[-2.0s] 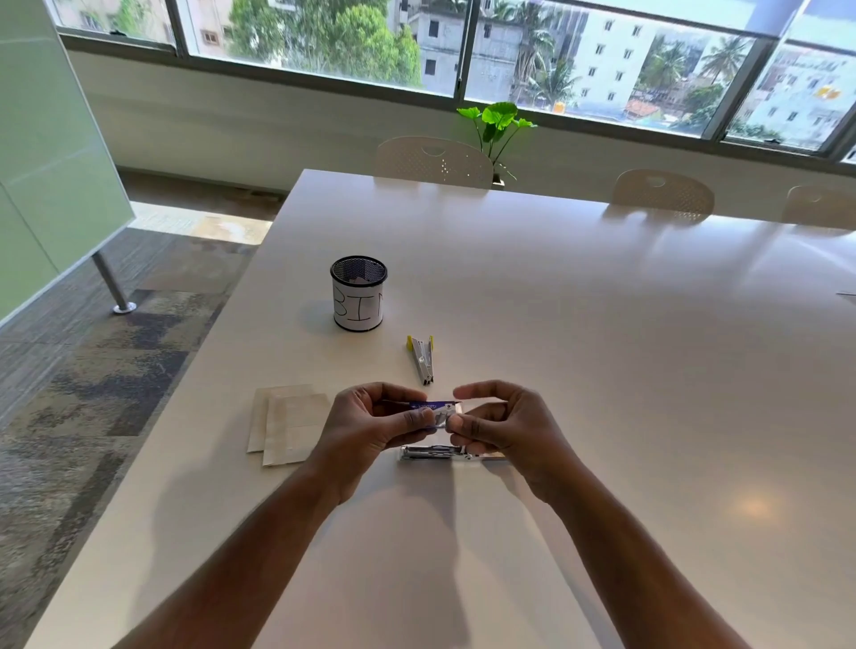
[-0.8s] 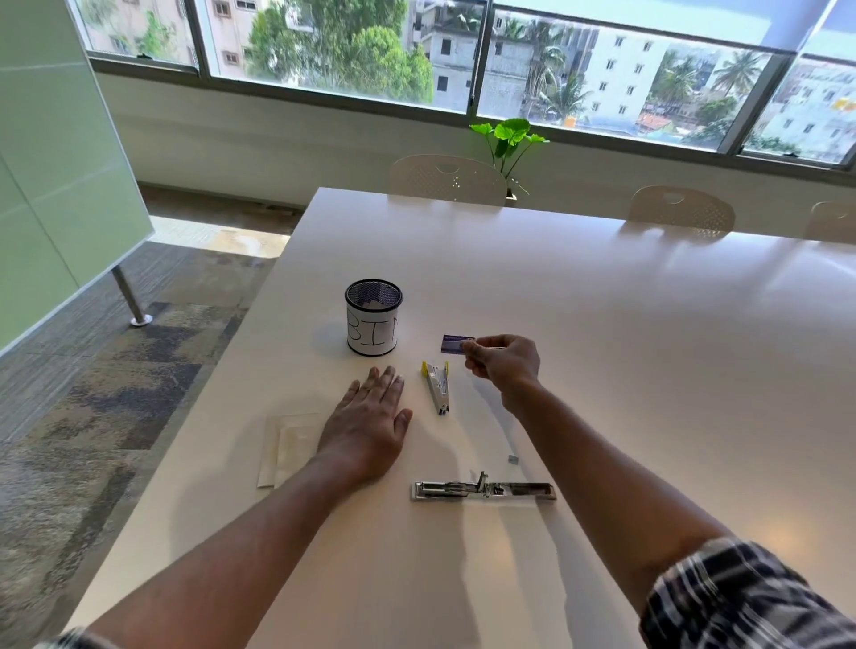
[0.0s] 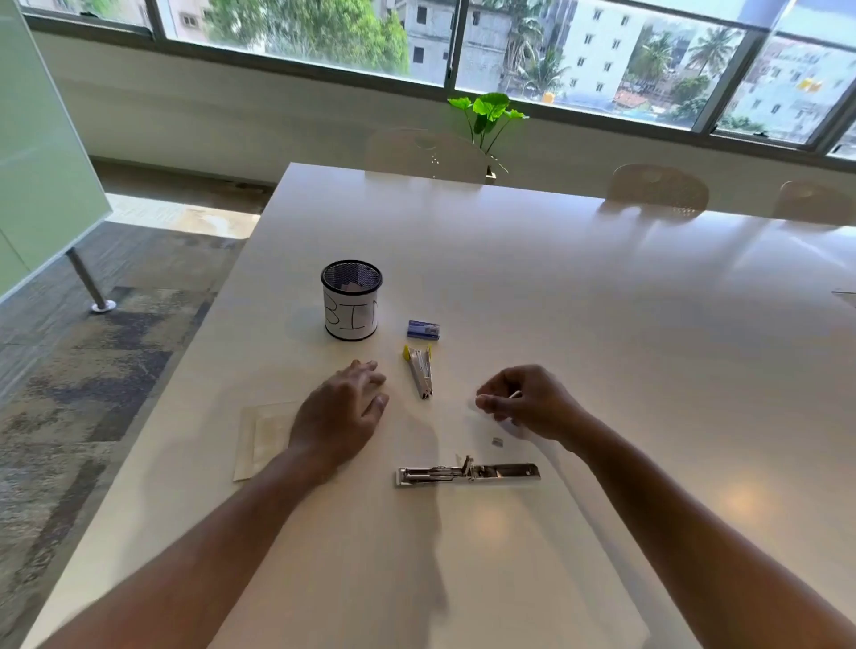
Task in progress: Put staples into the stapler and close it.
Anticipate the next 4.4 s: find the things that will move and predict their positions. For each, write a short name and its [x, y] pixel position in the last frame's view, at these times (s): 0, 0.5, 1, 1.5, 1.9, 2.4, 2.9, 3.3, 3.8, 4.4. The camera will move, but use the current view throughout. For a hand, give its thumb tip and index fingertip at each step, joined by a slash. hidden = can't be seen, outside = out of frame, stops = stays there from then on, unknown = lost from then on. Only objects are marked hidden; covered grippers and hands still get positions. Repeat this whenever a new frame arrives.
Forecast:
short strip of staples: [498, 442] [479, 435] [459, 428] [433, 467] [433, 469] hidden hidden hidden hidden hidden
left hand: [382, 394]/[381, 373] [408, 456]/[404, 433] [409, 488]/[409, 467] [408, 487]/[409, 463] [408, 488]/[409, 465] stops
right hand: [477, 401]/[487, 403] [498, 447]/[497, 438] [456, 444]/[466, 435] [439, 471]/[436, 464] [440, 476]/[435, 467] [442, 470]/[439, 457] [441, 471]/[434, 454] [445, 481]/[435, 469] [435, 488]/[435, 479] [440, 463]/[412, 460]

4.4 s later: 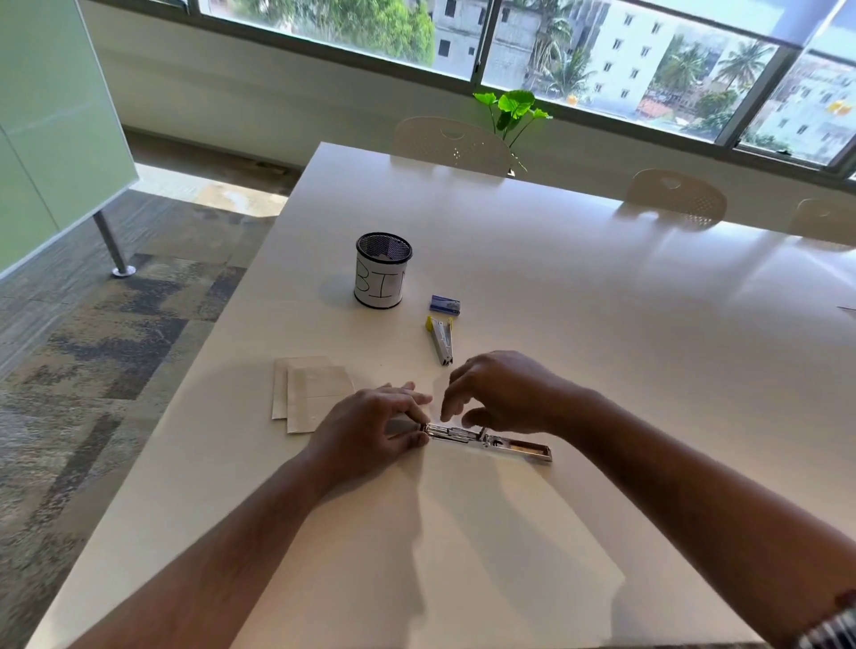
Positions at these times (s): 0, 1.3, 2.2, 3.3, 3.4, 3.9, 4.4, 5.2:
silver stapler with white tip: [486, 442] [477, 442] [459, 437] [449, 437] [449, 437] [450, 437] [471, 441] [458, 437]
right hand: [460, 417]/[434, 412] [461, 435]/[452, 422] [464, 430]/[455, 430] [456, 435]/[448, 409] [456, 434]/[445, 407] [454, 425]/[433, 388] [455, 456]/[463, 436] [421, 448]/[427, 421]

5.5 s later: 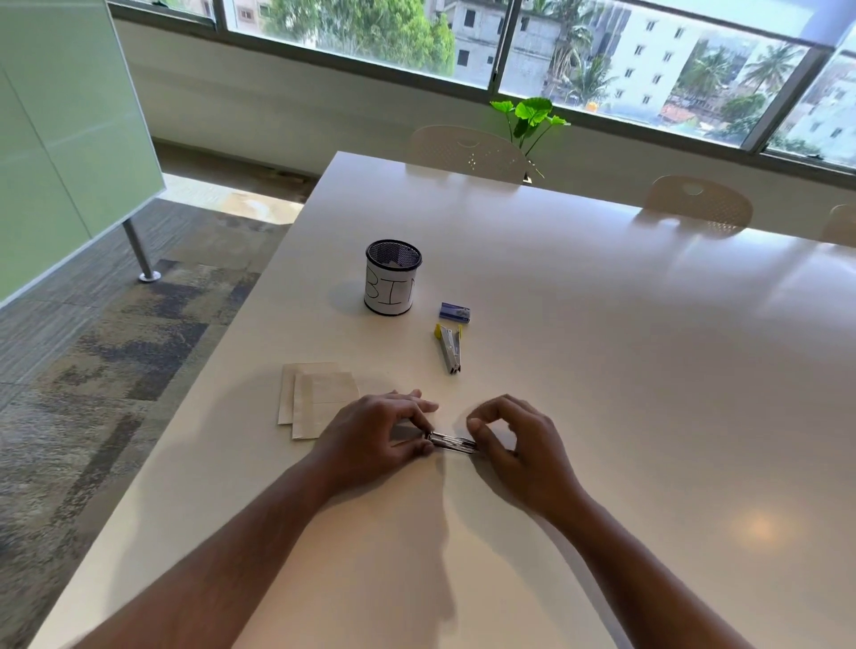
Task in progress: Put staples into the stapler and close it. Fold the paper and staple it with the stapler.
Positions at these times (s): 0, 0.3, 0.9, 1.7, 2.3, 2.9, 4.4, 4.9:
silver stapler with white tip: [464, 446] [465, 447] [464, 447] [490, 441] [448, 436] [450, 439] [510, 402] [516, 407]
left hand: [431, 445]/[430, 431] [431, 446]/[430, 432] [431, 447]/[430, 431] [429, 436]/[431, 418] [425, 445]/[436, 421] [435, 462]/[434, 428] [335, 410]/[332, 377] [331, 416]/[310, 367]
right hand: [471, 422]/[473, 426] [463, 431]/[475, 439] [461, 435]/[472, 441] [501, 456]/[513, 436] [456, 429]/[445, 423] [451, 443]/[446, 425] [493, 409]/[506, 389] [343, 410]/[362, 365]

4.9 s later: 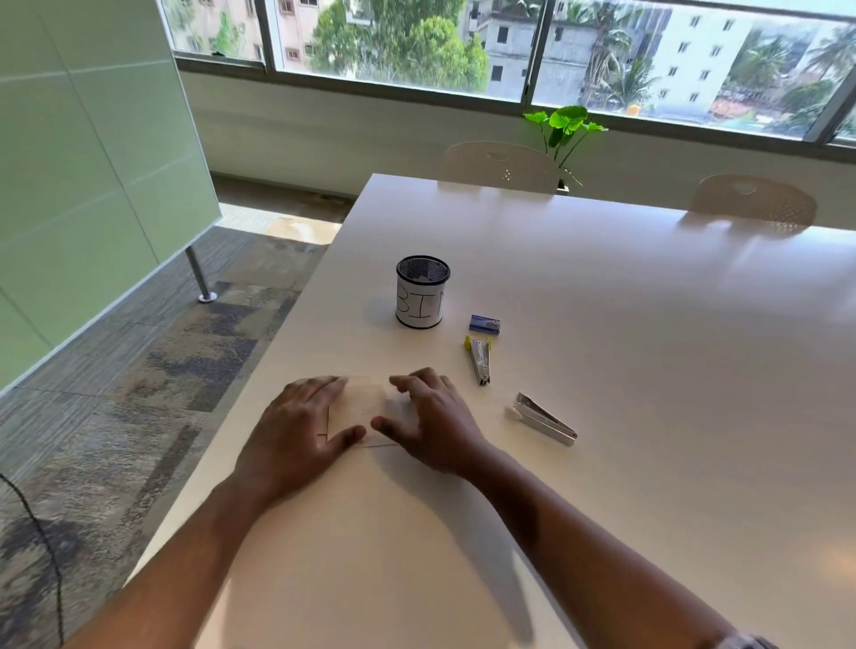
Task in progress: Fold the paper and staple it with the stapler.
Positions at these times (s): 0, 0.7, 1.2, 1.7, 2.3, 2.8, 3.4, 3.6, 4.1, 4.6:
brown paper sheet: [364, 413] [368, 412] [431, 404] [456, 403] [454, 426] [448, 423] [444, 421] [443, 420] [446, 429] [447, 439]
left hand: [362, 426]/[343, 379] [360, 407]/[358, 350] [407, 401]/[404, 401] [423, 401]/[429, 396] [425, 407]/[437, 400] [428, 408]/[428, 402] [428, 403]/[430, 406] [434, 413]/[430, 407] [437, 416]/[436, 416] [437, 413]/[436, 424]
right hand: [373, 419]/[392, 377] [386, 421]/[400, 395] [456, 393]/[455, 391] [475, 409]/[473, 395] [476, 414]/[468, 411] [475, 430]/[456, 421] [458, 429]/[453, 415] [458, 435]/[453, 413] [453, 414]/[448, 411] [449, 423]/[448, 429]

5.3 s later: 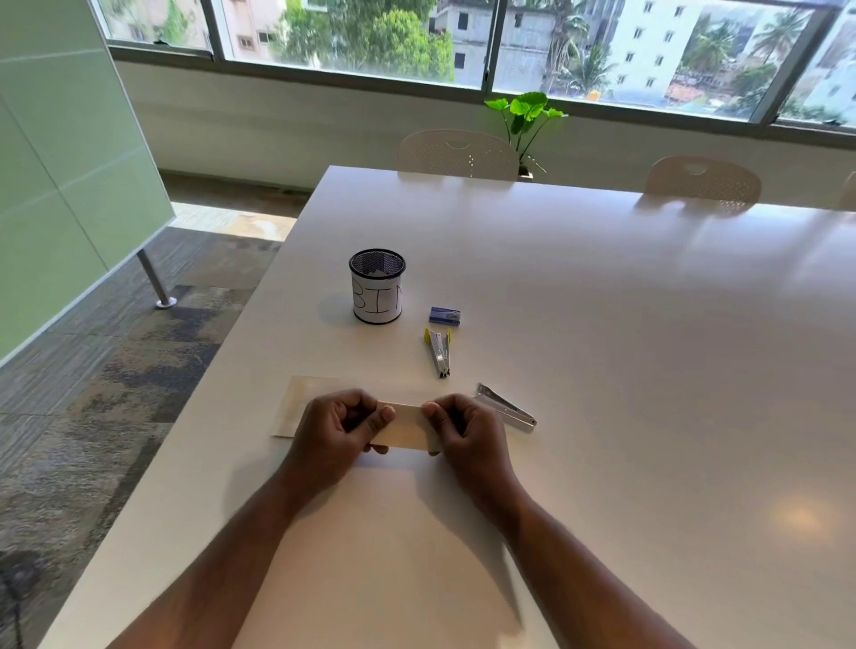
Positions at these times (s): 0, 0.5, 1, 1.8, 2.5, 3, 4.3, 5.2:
silver stapler with white tip: [506, 408] [493, 401] [456, 404] [422, 437] [428, 438] [443, 403] [517, 351] [515, 357]
brown paper sheet: [407, 427] [407, 425] [406, 425] [410, 423] [415, 426] [402, 415] [406, 404] [418, 396]
left hand: [391, 406]/[385, 413] [387, 405]/[383, 416] [385, 403]/[384, 411] [391, 408]/[387, 414] [397, 411]/[393, 420] [383, 403]/[380, 399] [391, 399]/[395, 386] [397, 385]/[388, 374]
right hand: [427, 407]/[424, 419] [472, 407]/[493, 383] [448, 403]/[450, 390] [402, 435]/[408, 422] [409, 437]/[413, 427] [442, 401]/[439, 392] [512, 347]/[526, 351] [436, 399]/[443, 399]

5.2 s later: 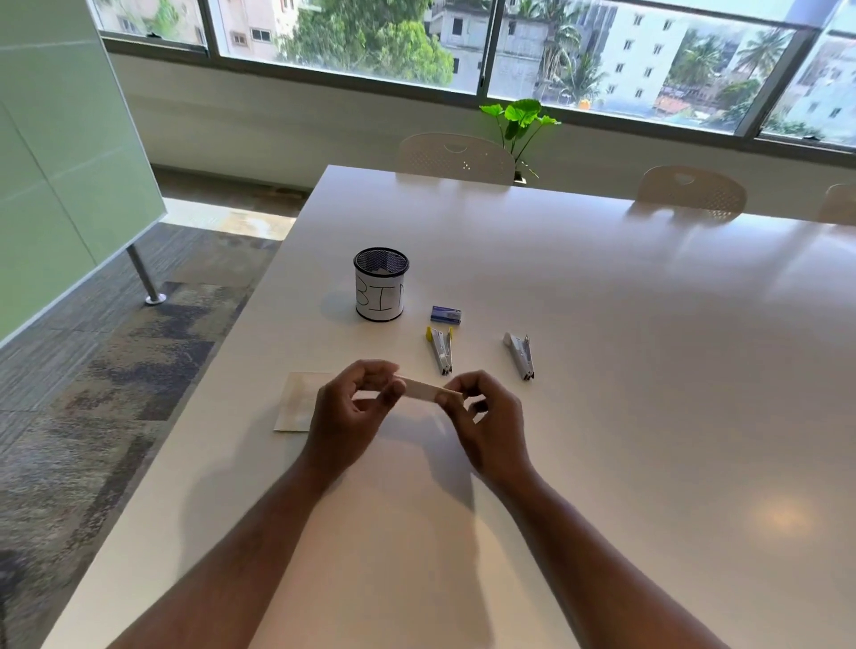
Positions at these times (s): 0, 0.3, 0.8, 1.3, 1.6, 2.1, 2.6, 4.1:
brown paper sheet: [424, 391] [422, 390] [408, 404] [414, 413] [416, 415] [417, 412] [424, 400] [412, 379]
left hand: [405, 379]/[394, 370] [400, 389]/[397, 369] [397, 395]/[396, 383] [404, 400]/[409, 383] [407, 398]/[410, 382] [401, 395]/[408, 381] [412, 403]/[405, 377] [403, 387]/[393, 383]
right hand: [441, 395]/[448, 394] [435, 406]/[441, 398] [410, 420]/[426, 388] [428, 410]/[427, 416] [415, 405]/[422, 414] [425, 413]/[424, 412] [432, 402]/[435, 392] [438, 387]/[438, 385]

